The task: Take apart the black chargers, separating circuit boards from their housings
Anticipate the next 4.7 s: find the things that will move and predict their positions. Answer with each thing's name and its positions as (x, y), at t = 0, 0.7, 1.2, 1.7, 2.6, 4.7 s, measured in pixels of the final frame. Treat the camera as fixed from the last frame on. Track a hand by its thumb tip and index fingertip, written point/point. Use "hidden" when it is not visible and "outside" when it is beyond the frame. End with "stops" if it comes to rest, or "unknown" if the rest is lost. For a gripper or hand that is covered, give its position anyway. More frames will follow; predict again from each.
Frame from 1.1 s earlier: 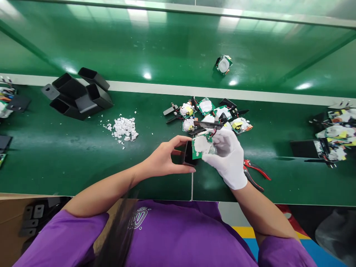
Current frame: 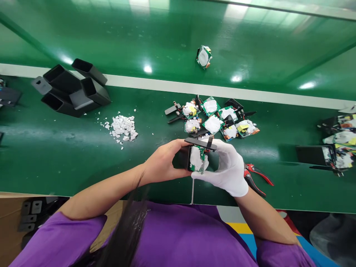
black charger housing: (182, 158) (181, 161) (181, 165) (180, 160) (182, 161) (181, 163)
green circuit board with white potting and black end cap: (197, 157) (198, 162) (198, 170) (198, 162) (199, 163) (198, 168)
right hand: (189, 174)/(206, 145) (187, 178)/(196, 154) (186, 184)/(195, 168) (184, 177)/(194, 152) (188, 179)/(201, 149) (186, 181)/(201, 172)

